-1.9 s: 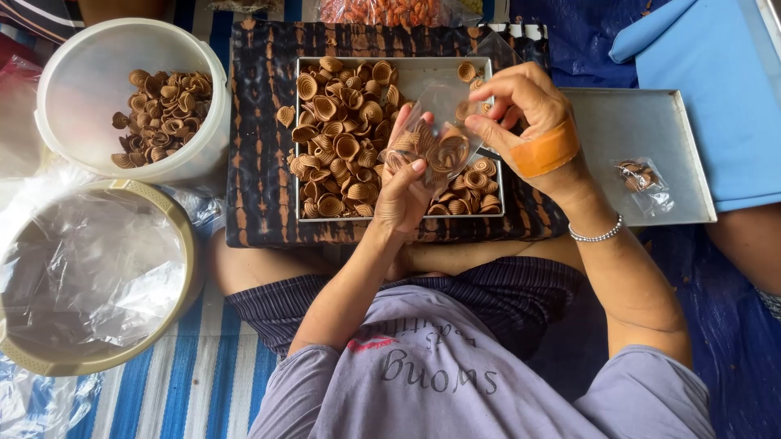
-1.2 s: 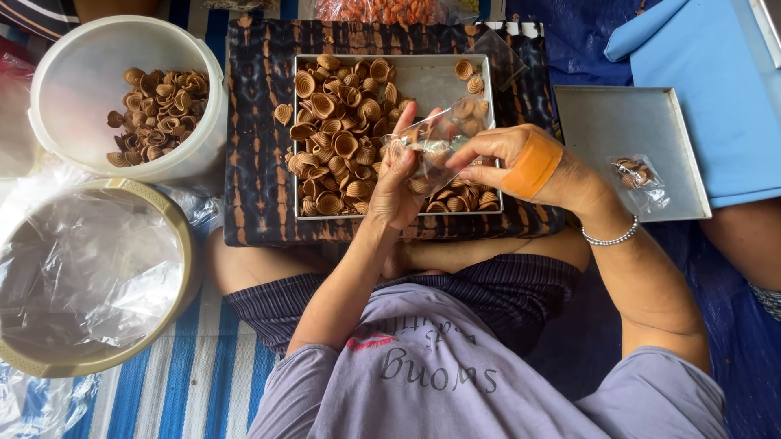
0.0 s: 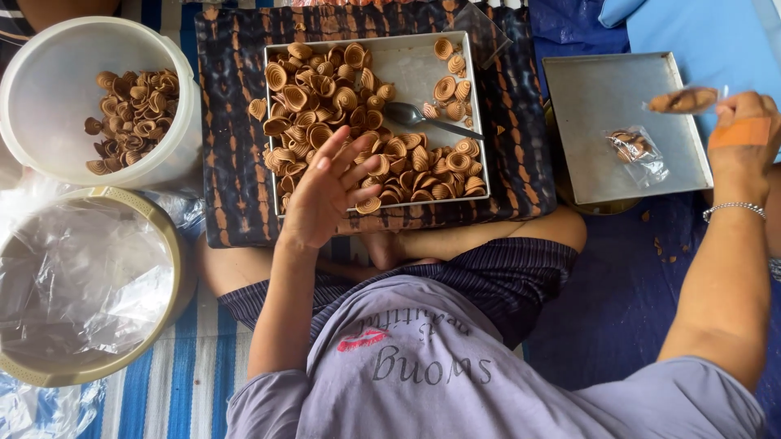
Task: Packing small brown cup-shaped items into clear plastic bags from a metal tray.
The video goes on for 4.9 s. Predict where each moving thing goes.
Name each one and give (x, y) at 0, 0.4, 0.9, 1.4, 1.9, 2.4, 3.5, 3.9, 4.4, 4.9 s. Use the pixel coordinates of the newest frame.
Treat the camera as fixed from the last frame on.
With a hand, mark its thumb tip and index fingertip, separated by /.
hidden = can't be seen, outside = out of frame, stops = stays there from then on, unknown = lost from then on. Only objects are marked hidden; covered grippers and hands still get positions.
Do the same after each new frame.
clear plastic bag of brown cups: (685, 100) (685, 162) (681, 160) (679, 162) (671, 167) stops
clear plastic bag for brown cups: hidden hidden hidden hidden hidden hidden (179, 165) (353, 164) (360, 133) (343, 121)
left hand: (325, 161)/(347, 130) (259, 169)/(276, 127) (222, 179)/(235, 138) (97, 213)/(51, 209) (156, 277)/(141, 270) (121, 255)/(107, 248) (97, 153)/(97, 147) (319, 142)/(317, 127) (361, 145)/(344, 113) (354, 143)/(329, 122)
right hand: (728, 108)/(726, 110) (697, 181)/(695, 181) (670, 184)/(670, 184) (687, 176)/(690, 162) (599, 133)/(594, 122) (528, 133)/(522, 128) (444, 113)/(438, 114) (377, 153)/(372, 115) (405, 138)/(404, 111) (394, 169)/(382, 142)

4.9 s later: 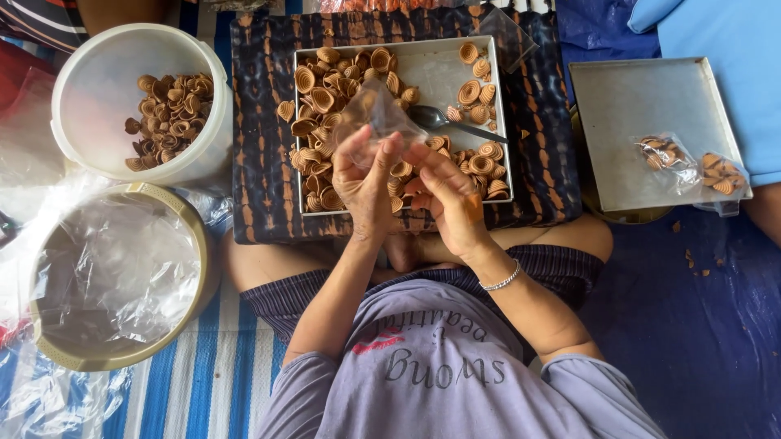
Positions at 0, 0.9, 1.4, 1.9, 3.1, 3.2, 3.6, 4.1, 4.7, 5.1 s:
clear plastic bag for brown cups: (378, 124) (379, 155) (377, 157) (368, 161) (273, 162) (271, 164) (291, 161) (295, 166) (290, 161) (300, 155)
dark spoon: (445, 121) (445, 121) (445, 121) (445, 121) (313, 101) (329, 99) (456, 52) (437, 70) (415, 90) (401, 103)
left hand: (389, 146)/(365, 126) (368, 168)/(378, 114) (360, 160)/(372, 118) (324, 137)/(343, 110) (222, 157)/(231, 124) (219, 159)/(229, 128) (243, 155)/(254, 126) (243, 154)/(256, 130) (237, 144)/(250, 121) (247, 136)/(261, 115)
right hand: (426, 171)/(415, 145) (434, 160)/(386, 149) (430, 180)/(396, 150) (459, 187)/(416, 161) (338, 86)/(331, 90) (356, 85)/(349, 85) (486, 57)/(476, 54) (450, 110)/(441, 111) (377, 113)/(395, 98) (384, 113)/(397, 99)

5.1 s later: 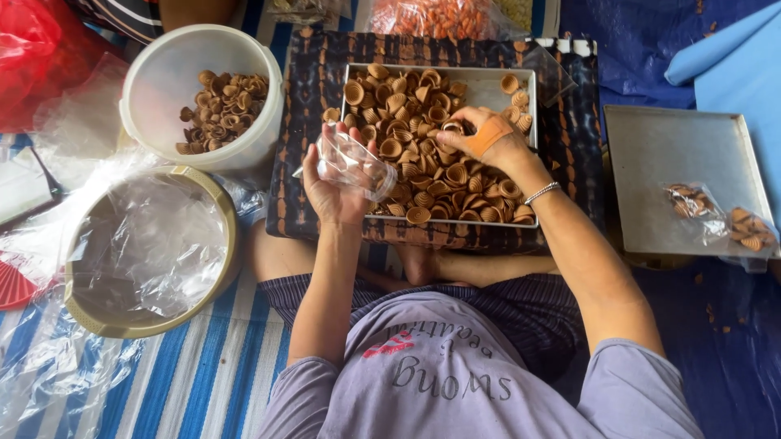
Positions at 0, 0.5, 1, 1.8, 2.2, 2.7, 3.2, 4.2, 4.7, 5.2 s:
clear plastic bag for brown cups: (354, 165) (394, 137) (400, 133) (406, 128) (380, 138) (382, 143) (379, 149) (402, 126) (411, 126) (426, 135)
dark spoon: (456, 127) (479, 120) (481, 104) (486, 78) (494, 83) hidden hidden (440, 122) (438, 121) (450, 122)
left hand: (310, 142)/(323, 124) (351, 123)/(360, 103) (367, 123)/(376, 107) (363, 121)/(375, 93) (337, 127)/(349, 113) (338, 129)/(350, 119) (339, 136)/(348, 123) (371, 120)/(376, 98) (367, 119)/(378, 102) (389, 126)/(408, 104)
right hand: (436, 134)/(448, 122) (470, 140)/(475, 113) (428, 155)/(429, 116) (473, 104)/(474, 83) (510, 91)/(504, 72) (456, 109)/(450, 102) (434, 124)/(447, 112) (433, 142)/(444, 109) (465, 122)/(442, 101) (465, 124)/(439, 120)

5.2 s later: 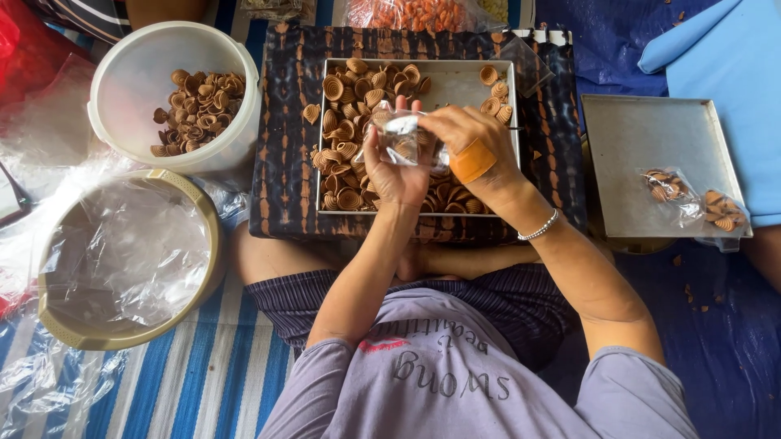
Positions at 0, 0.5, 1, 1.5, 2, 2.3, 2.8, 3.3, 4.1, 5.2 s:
clear plastic bag for brown cups: (405, 137) (426, 130) (434, 137) (421, 124) (380, 112) (382, 112) (399, 110) (389, 107) (391, 111) (395, 111)
dark spoon: (427, 123) (441, 124) (456, 125) (446, 99) (456, 121) (459, 128) (467, 66) (468, 81) (476, 93) (478, 81)
left hand: (368, 128)/(386, 106) (350, 134)/(403, 98) (402, 148)/(415, 119) (394, 139)/(413, 125) (352, 132)/(366, 113) (358, 131)/(370, 114) (382, 133)/(393, 115) (369, 130)/(379, 106) (374, 134)/(380, 114) (383, 132)/(391, 117)
right hand: (442, 126)/(417, 122) (468, 108)/(452, 97) (496, 119)/(466, 114) (478, 109)/(462, 97) (477, 123)/(462, 113) (466, 133)/(454, 118) (497, 78)/(482, 51) (497, 87)/(480, 69) (496, 101)/(478, 82) (503, 95)/(493, 71)

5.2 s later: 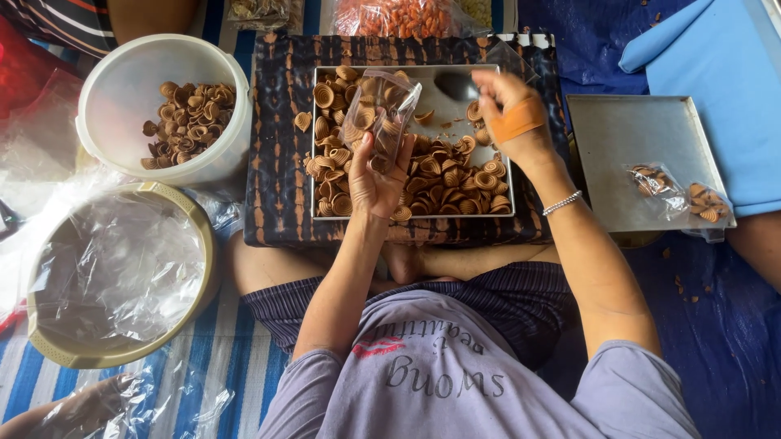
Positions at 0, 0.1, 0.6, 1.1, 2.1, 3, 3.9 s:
clear plastic bag for brown cups: (379, 116) (380, 117) (404, 123) (424, 125) (427, 117) (659, 192) (640, 219)
dark spoon: (458, 87) (460, 122) (494, 140) stops
left hand: (368, 137)/(376, 122) (366, 134)/(377, 121) (391, 142)/(400, 125) (410, 113)/(416, 112) (416, 111)/(414, 102) (280, 151)/(273, 131) (207, 272)/(169, 266)
right hand: (485, 98)/(474, 75) (479, 127)/(468, 114) (422, 114)/(410, 105) (426, 103)/(425, 103) (434, 104)/(428, 105) (677, 203)/(676, 201) (641, 238)/(648, 247)

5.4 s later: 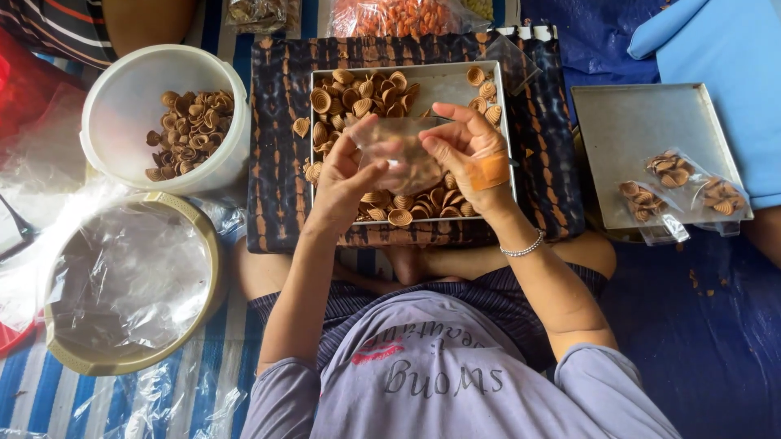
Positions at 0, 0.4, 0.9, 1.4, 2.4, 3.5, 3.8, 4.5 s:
empty clear plastic bag: (400, 152) (405, 147) (383, 150) (393, 146) (395, 160) (324, 159) (333, 159) (355, 155)
left hand: (383, 162)/(374, 115) (389, 168)/(365, 130) (388, 157)/(373, 133) (400, 163)/(383, 140) (378, 157)/(389, 114) (272, 140)/(291, 119) (284, 140)/(303, 121) (308, 135)/(323, 118)
right hand: (425, 139)/(435, 106) (456, 131)/(455, 120) (428, 152)/(443, 118) (418, 163)/(410, 147) (458, 150)/(397, 138) (492, 142)/(482, 138) (453, 150)/(447, 145) (428, 138)/(431, 128)

